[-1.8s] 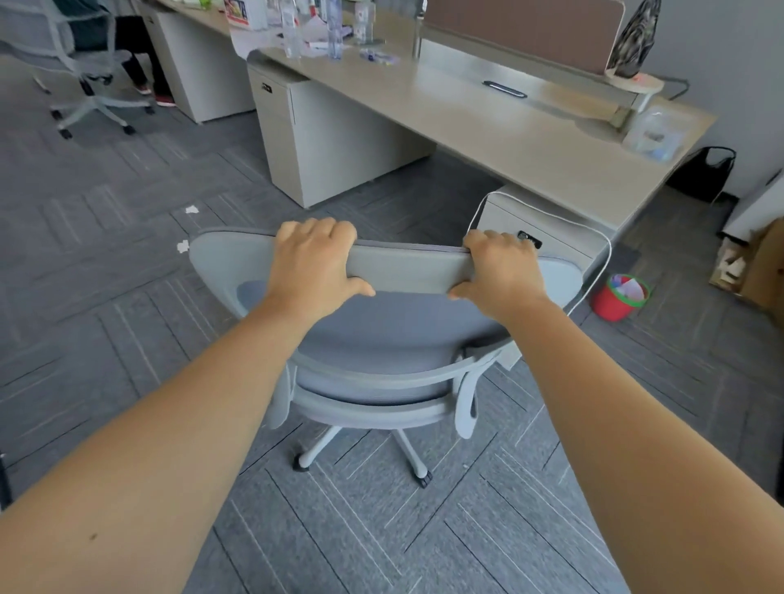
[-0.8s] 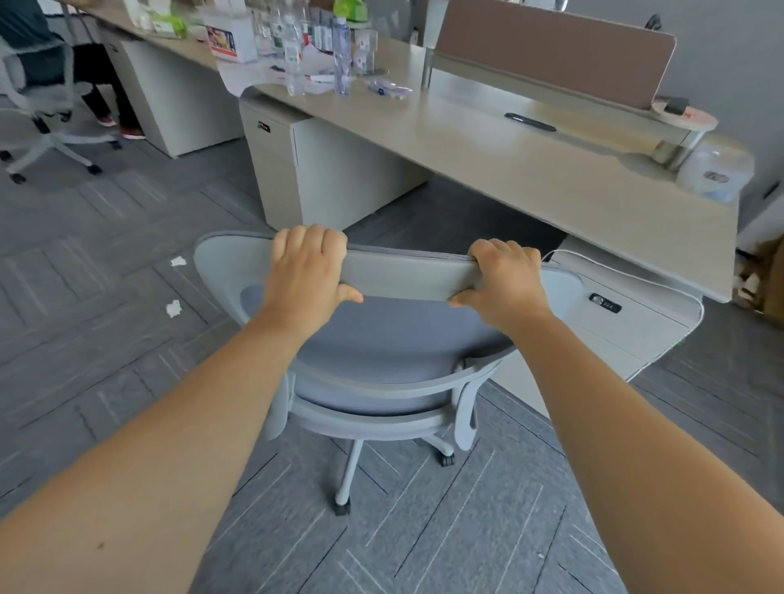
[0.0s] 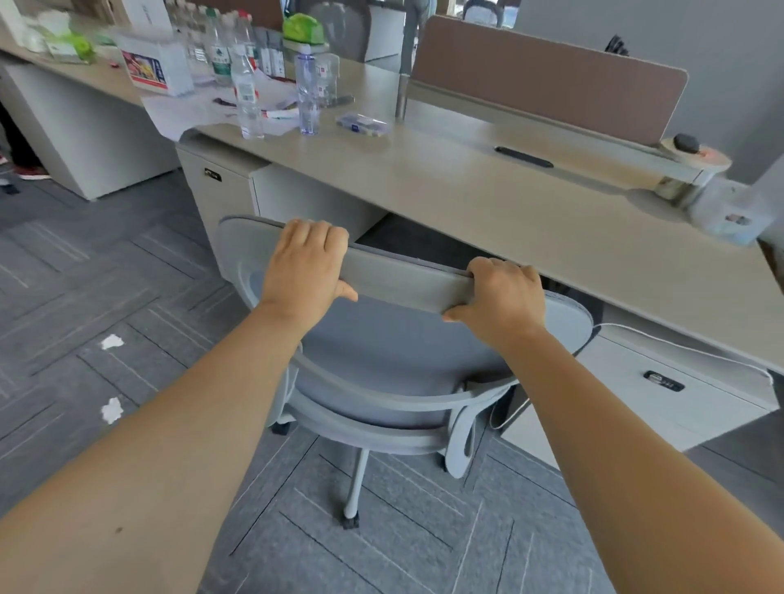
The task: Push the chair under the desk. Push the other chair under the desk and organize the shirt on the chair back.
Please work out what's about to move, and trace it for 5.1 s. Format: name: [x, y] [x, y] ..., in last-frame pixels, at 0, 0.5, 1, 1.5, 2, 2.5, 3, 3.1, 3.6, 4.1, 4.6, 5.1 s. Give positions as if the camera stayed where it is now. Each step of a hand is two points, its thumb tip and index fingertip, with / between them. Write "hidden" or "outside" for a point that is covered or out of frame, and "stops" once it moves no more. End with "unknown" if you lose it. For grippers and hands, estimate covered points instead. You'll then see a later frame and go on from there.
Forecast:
grey mesh office chair: [390, 347] [378, 265] [413, 221] [441, 202] [446, 199] [465, 270] stops
left hand: [346, 322]/[324, 265] [351, 244]/[342, 195] [390, 209]/[384, 168] [419, 192]/[416, 154] [442, 164]/[438, 134] [533, 225]/[531, 217] outside outside outside outside outside outside
right hand: [446, 303]/[470, 282] [433, 236]/[458, 220] [459, 200]/[481, 188] [486, 183]/[508, 169] [493, 180]/[515, 158] [593, 272]/[615, 272] outside outside outside outside outside outside

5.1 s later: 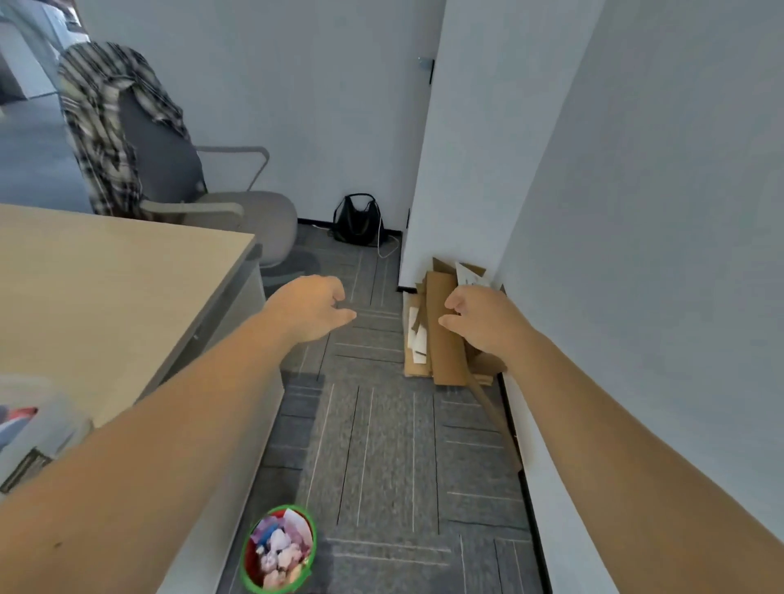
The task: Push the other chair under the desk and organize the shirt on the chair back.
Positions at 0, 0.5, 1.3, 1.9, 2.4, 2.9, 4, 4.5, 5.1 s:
grey office chair with plaid shirt: [172, 178] [172, 178] [172, 178] [172, 178] [172, 178] [190, 187] [226, 141] [228, 147] [227, 154]
left hand: [354, 310]/[341, 295] [354, 189]/[342, 189] [297, 129]/[286, 132] [275, 122]/[272, 125] [252, 137]/[240, 147] [248, 150]/[235, 156] [232, 51]/[220, 60] [237, 61]/[225, 59] [250, 66]/[241, 59]
right hand: [443, 316]/[450, 311] [407, 186]/[407, 183] [335, 120]/[335, 121] [303, 106]/[300, 108] [277, 131]/[274, 134] [263, 140]/[259, 143] [248, 66]/[237, 63] [220, 61]/[201, 44] [238, 66]/[220, 56]

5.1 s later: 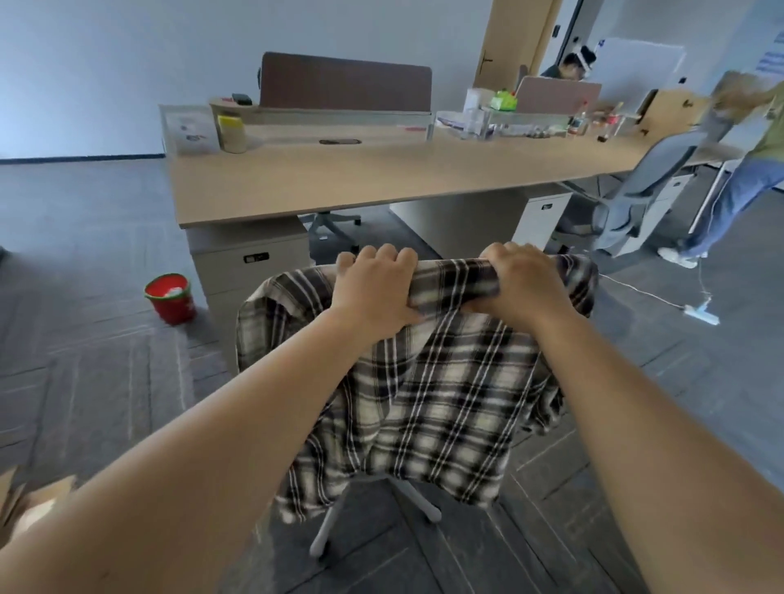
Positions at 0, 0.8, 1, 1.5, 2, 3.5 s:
grey office chair with plaid shirt: [416, 374] [409, 368] [428, 363] [465, 344] [469, 299] [435, 225]
left hand: [426, 308]/[408, 258] [379, 281]/[367, 233] [401, 273]/[390, 228] [467, 254]/[447, 217] [496, 219]/[474, 188] [467, 151]/[450, 135]
right hand: [455, 299]/[479, 261] [422, 281]/[455, 253] [475, 288]/[496, 256] [524, 264]/[547, 233] [542, 220]/[551, 195] [494, 146]/[491, 133]

